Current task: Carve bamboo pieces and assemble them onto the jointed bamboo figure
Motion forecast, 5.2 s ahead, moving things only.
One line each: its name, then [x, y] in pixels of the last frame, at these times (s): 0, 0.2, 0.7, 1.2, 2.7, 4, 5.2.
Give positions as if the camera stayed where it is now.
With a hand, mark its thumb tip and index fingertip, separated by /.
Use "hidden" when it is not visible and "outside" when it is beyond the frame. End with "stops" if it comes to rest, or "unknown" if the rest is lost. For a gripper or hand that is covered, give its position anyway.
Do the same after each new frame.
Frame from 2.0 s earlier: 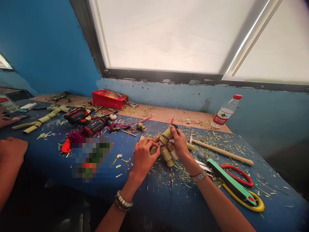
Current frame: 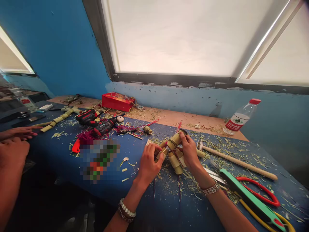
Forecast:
jointed bamboo figure: [172, 150] [173, 150] [172, 150] [172, 150] [171, 149] [171, 152] [162, 156]
left hand: [161, 154]/[162, 152] [161, 153]/[161, 152] [163, 154]/[163, 154] [163, 154]/[163, 153] [157, 147]/[162, 154] [164, 156]/[161, 146] [168, 147]/[173, 144]
right hand: [180, 132]/[179, 136] [180, 132]/[179, 137] [180, 132]/[178, 136] [179, 132]/[178, 136] [180, 131]/[178, 135] [170, 133]/[173, 140] [167, 157]/[166, 160]

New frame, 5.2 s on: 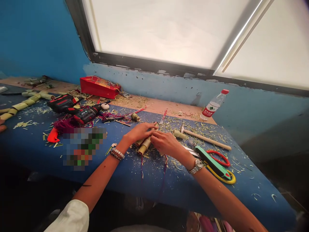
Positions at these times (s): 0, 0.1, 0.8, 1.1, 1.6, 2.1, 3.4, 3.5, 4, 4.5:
left hand: [155, 131]/[159, 128] [154, 132]/[159, 128] [155, 131]/[159, 128] [155, 131]/[159, 128] [155, 131]/[159, 128] [154, 131]/[158, 128] [152, 115]/[150, 121] [151, 109]/[150, 114] unknown
right hand: [154, 140]/[153, 142] [154, 140]/[153, 142] [154, 140]/[153, 142] [154, 141]/[153, 142] [153, 141]/[153, 141] [154, 140]/[152, 141] [209, 189]/[203, 183] [198, 172]/[191, 167] [180, 119]/[166, 113] [228, 124]/[196, 106]

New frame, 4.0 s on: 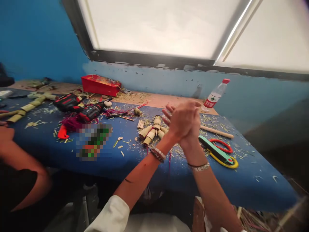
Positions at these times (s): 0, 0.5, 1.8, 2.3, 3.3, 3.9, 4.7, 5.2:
green-handled knife: [215, 150] [215, 150] [211, 144] [211, 144] [178, 138] [176, 136] [174, 135] [174, 134]
right hand: [182, 108]/[168, 104] [229, 109]/[198, 96] [215, 150]/[211, 146] [212, 151]/[209, 148] [180, 139]/[173, 134] [178, 137]/[170, 133] stops

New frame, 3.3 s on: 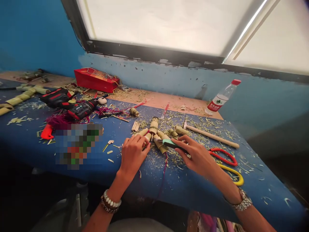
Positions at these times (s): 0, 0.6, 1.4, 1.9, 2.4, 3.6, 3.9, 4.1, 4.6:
green-handled knife: [176, 146] [173, 144] [171, 142] [172, 141] [171, 140] [210, 162] [213, 166] [224, 174] [224, 174]
left hand: [148, 143]/[148, 145] [150, 140]/[150, 142] [147, 139]/[149, 143] [148, 140]/[149, 143] [147, 139]/[148, 143] [137, 139]/[138, 140] [95, 129]/[118, 115] [116, 125]/[135, 111] [156, 127]/[181, 124]
right hand: [178, 148]/[170, 140] [176, 145]/[167, 140] [176, 144]/[167, 139] [176, 144]/[167, 138] [175, 144]/[166, 137] [212, 165]/[208, 154] [215, 172]/[209, 159] [194, 167]/[191, 148] [174, 146]/[169, 124]

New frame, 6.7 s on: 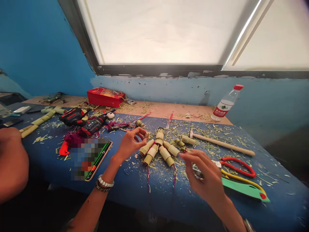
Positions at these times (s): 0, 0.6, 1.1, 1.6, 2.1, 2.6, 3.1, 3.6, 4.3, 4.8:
small pale flat strip: [146, 135] [169, 129] [169, 128] [168, 130] [167, 129] [169, 126] [169, 130] [170, 134] [169, 138] [171, 132]
left hand: [147, 138]/[146, 136] [168, 133]/[167, 131] [169, 132]/[168, 131] [168, 133]/[168, 131] [167, 132]/[167, 129] [165, 129]/[166, 128] [170, 134]/[169, 131] [171, 134]/[170, 136] [169, 135]/[168, 138] [170, 134]/[167, 136]
right hand: [186, 160]/[180, 157] [171, 130]/[169, 129] [172, 130]/[170, 129] [170, 130]/[169, 131] [172, 130]/[172, 133] [174, 128]/[173, 127] [169, 131]/[169, 134] [171, 133]/[167, 136] [173, 134]/[167, 134] [170, 131]/[170, 135]

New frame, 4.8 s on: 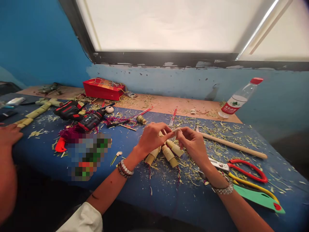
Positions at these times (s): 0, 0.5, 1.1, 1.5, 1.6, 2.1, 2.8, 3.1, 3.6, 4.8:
small pale flat strip: [176, 131] [175, 137] [175, 132] [178, 130] [177, 132] [177, 133] [176, 133] [176, 133] [173, 135] [176, 139]
left hand: [175, 134]/[171, 135] [178, 137]/[172, 141] [175, 134]/[174, 129] [173, 133]/[178, 129] [173, 134]/[177, 131] [174, 136]/[174, 133] [178, 142]/[174, 139] [176, 135]/[172, 133] [173, 133]/[170, 136] [177, 138]/[170, 139]
right hand: [175, 131]/[175, 134] [176, 135]/[176, 139] [176, 131]/[177, 138] [175, 133]/[174, 137] [176, 133]/[175, 138] [177, 134]/[177, 140] [177, 134]/[177, 143] [180, 133]/[177, 137] [177, 131]/[175, 139] [177, 130]/[178, 141]

